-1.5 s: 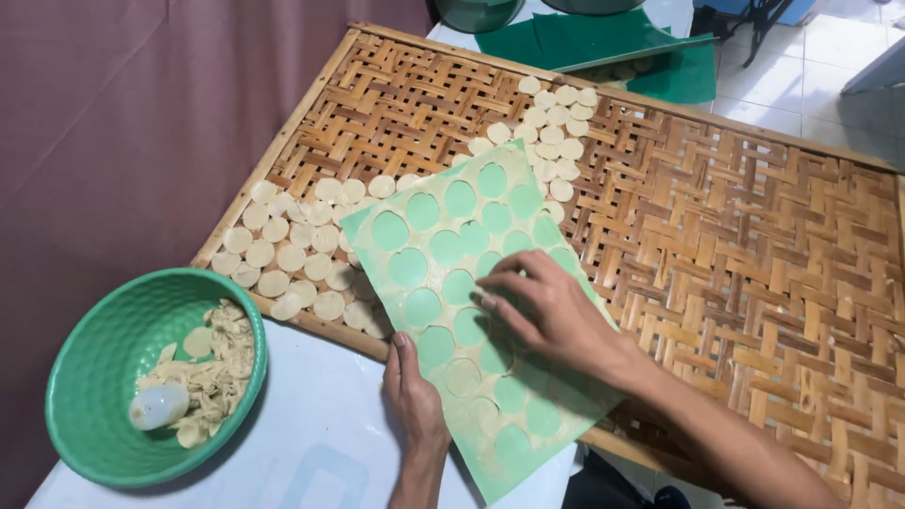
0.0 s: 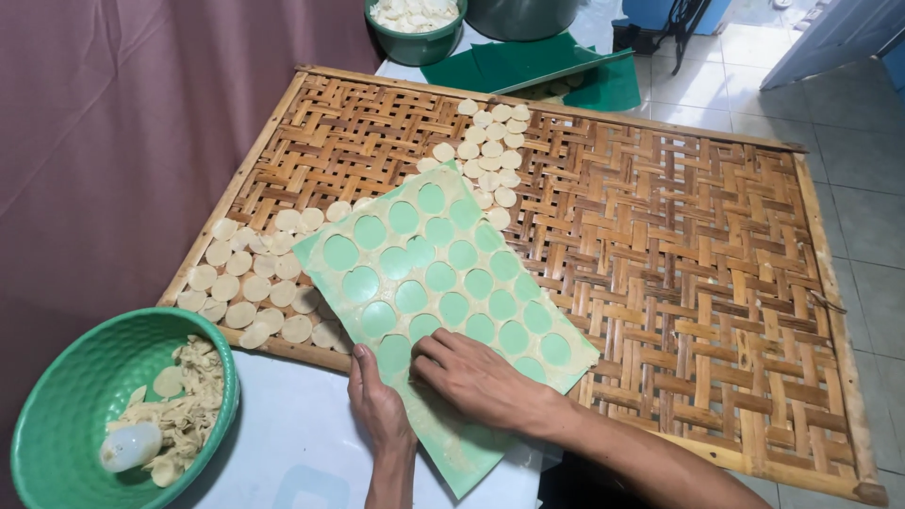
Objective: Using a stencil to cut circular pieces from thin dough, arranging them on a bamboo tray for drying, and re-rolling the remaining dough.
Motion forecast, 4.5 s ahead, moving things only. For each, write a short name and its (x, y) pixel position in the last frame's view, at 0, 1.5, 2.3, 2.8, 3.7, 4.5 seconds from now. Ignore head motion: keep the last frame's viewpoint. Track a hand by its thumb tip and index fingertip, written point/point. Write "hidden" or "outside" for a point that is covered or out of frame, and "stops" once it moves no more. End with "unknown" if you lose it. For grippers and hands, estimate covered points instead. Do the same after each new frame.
light green mat: (441, 318) (460, 332) (401, 421) outside outside outside
leftover dough scraps: (438, 311) (457, 333) (401, 420) outside outside outside
round dough disc: hidden (442, 435) outside outside outside outside
left hand: (354, 351)/(377, 330) (351, 373)/(368, 359) outside outside outside outside
right hand: (418, 381)/(424, 370) (468, 119)/(471, 118) (449, 398)/(437, 379) (422, 429)/(409, 414) outside outside

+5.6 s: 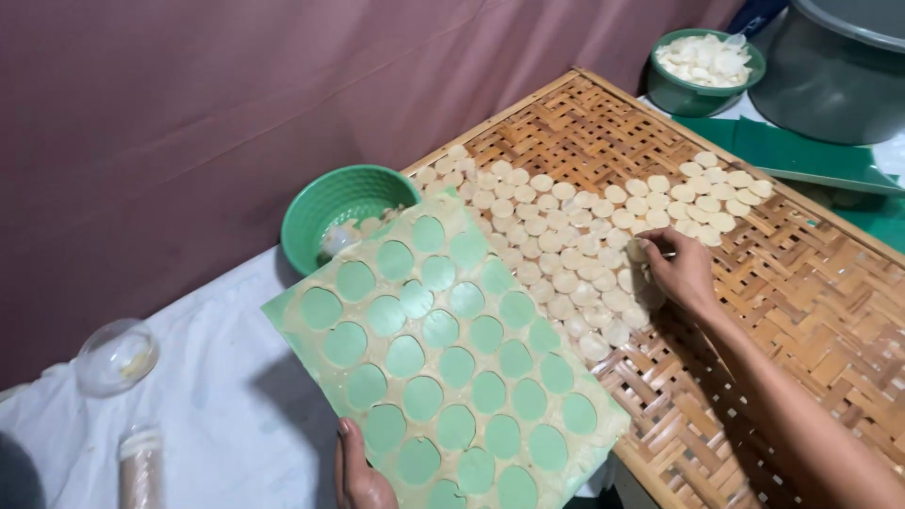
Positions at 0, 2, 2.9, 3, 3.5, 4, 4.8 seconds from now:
light green mat: (441, 368) (411, 439) (378, 436) stops
small white round cutter: (338, 242) (298, 267) (407, 441) (403, 444) (408, 459) (447, 477) (417, 446)
leftover dough scraps: (441, 368) (406, 437) (387, 425) (385, 427) (389, 427) (380, 424) (377, 428)
left hand: (341, 434)/(360, 413) outside (234, 476)/(246, 467) (236, 477)/(249, 466) (240, 479)/(256, 473) outside outside
right hand: (643, 249)/(640, 242) (290, 280)/(291, 245) (387, 454)/(419, 432) (388, 459)/(403, 429) (387, 473)/(412, 444) (422, 492)/(451, 471) (399, 467)/(411, 419)

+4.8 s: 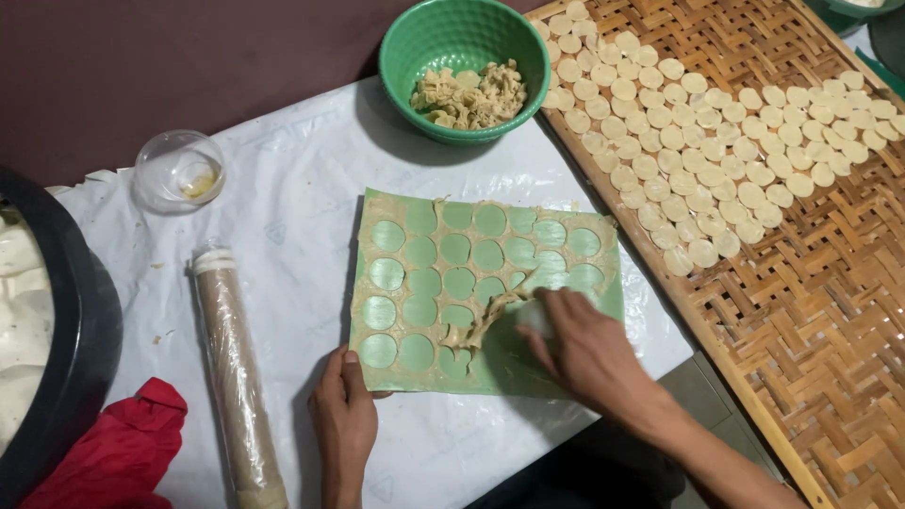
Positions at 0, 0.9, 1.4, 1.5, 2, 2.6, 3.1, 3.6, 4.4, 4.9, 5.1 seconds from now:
light green mat: (485, 297) (498, 291) (514, 294) (511, 292) (517, 292) (512, 301) (503, 296) (484, 316) (472, 331) (474, 329) (476, 323)
small white round cutter: (534, 317) (560, 348) (475, 347) (496, 355) (427, 314) (542, 338) (557, 335) (526, 331) (585, 243) (541, 211) (494, 238)
leftover dough scraps: (474, 290) (478, 281) (488, 280) (486, 279) (490, 265) (479, 274) (479, 274) (437, 288) (420, 302) (417, 302) (410, 301)
left hand: (352, 360)/(361, 349) (366, 364)/(374, 354) (371, 376)/(392, 355) (378, 392)/(393, 372) (388, 403)/(400, 382) (367, 334)/(361, 318) (372, 360)/(349, 353) (352, 382)/(355, 386) (364, 387)/(354, 399) stops
right hand: (524, 328)/(537, 289) (542, 364)/(573, 335) (464, 362)/(481, 330) (480, 371)/(501, 329) (412, 323)/(438, 294) (522, 343)/(559, 333) (539, 346)/(574, 326) (515, 342)/(532, 315) (569, 238)/(601, 243) (534, 211)/(560, 203) (492, 242)/(508, 236)

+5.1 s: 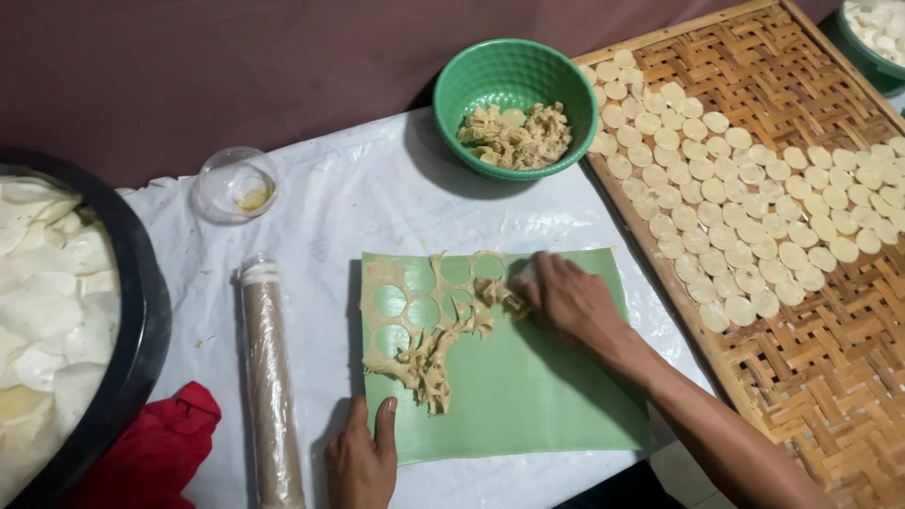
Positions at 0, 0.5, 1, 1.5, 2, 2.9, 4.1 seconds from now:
light green mat: (498, 356) (512, 362) (518, 368) (513, 359) (511, 348) (518, 344) (519, 368)
small white round cutter: (523, 274) (495, 252) hidden hidden hidden (412, 335) (440, 227)
leftover dough scraps: (436, 328) (443, 341) (441, 355) (429, 360) (432, 357) (424, 375) (455, 423)
left hand: (386, 406)/(377, 419) (399, 407)/(388, 423) (402, 409)/(392, 429) (398, 407)/(382, 423) (397, 406)/(384, 424) (398, 390)/(370, 366) (379, 426)/(349, 411)
right hand: (521, 278)/(537, 274) (489, 253)/(513, 242) (393, 283)/(409, 263) (379, 331)/(385, 309) (370, 318)/(377, 296) (408, 349)/(414, 325) outside/(364, 463)

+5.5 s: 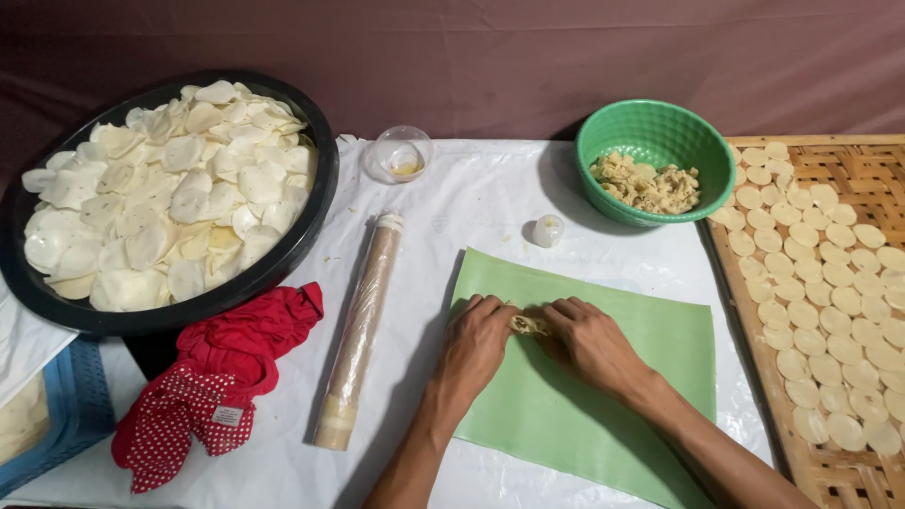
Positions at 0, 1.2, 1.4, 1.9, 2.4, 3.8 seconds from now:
leftover dough scraps: (527, 324) (547, 324) (594, 334) (573, 338) (589, 336) (637, 313)
small lump of dough: hidden hidden (514, 304) (523, 321) (502, 315) (481, 305)
left hand: (508, 330)/(516, 316) (529, 332)/(529, 320) (504, 317)/(503, 307) (522, 325)/(523, 310) (508, 320)/(513, 307) (432, 349)/(418, 345)
right hand: (550, 335)/(548, 329) (556, 316)/(549, 307) (582, 297)/(570, 293) (538, 350)/(533, 298) (571, 337)/(569, 320) (486, 321)/(484, 291)

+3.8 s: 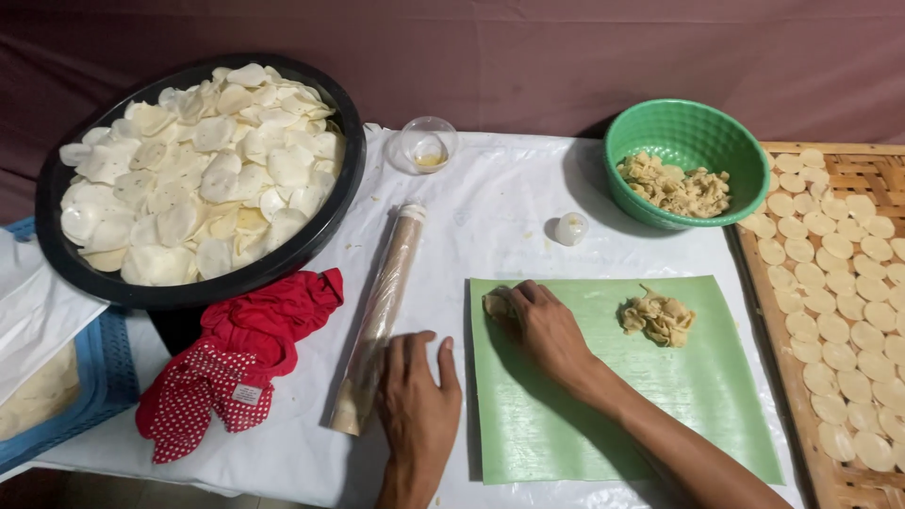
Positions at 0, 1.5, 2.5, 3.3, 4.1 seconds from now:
plastic-wrapped rolling pin: (379, 317) (476, 283) (478, 309) (481, 314) (485, 341)
small lump of dough: (498, 303) (487, 304) (490, 329) (488, 334) hidden
left hand: (449, 345)/(435, 340) (428, 306)/(452, 269) (468, 314)/(450, 271) (470, 283)/(450, 246) (477, 341)/(460, 301)
right hand: (502, 318)/(501, 289) (492, 321)/(491, 318) (513, 319)/(526, 271) (500, 291)/(510, 252) (512, 322)/(512, 290)

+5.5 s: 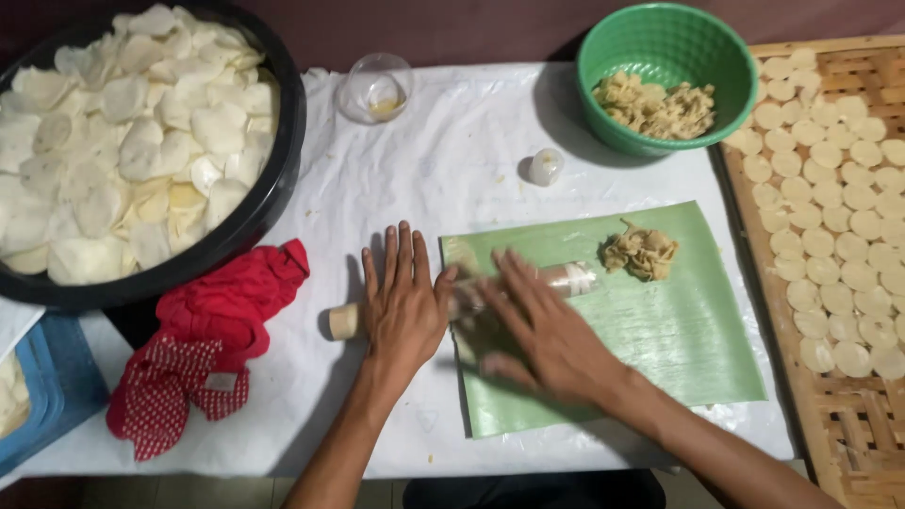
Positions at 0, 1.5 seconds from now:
plastic-wrapped rolling pin: (464, 298) (376, 283)
small lump of dough: (460, 262) (464, 303)
left hand: (452, 273)/(416, 237) (351, 259)/(344, 294)
right hand: (480, 364)/(475, 275) (616, 301)/(607, 267)

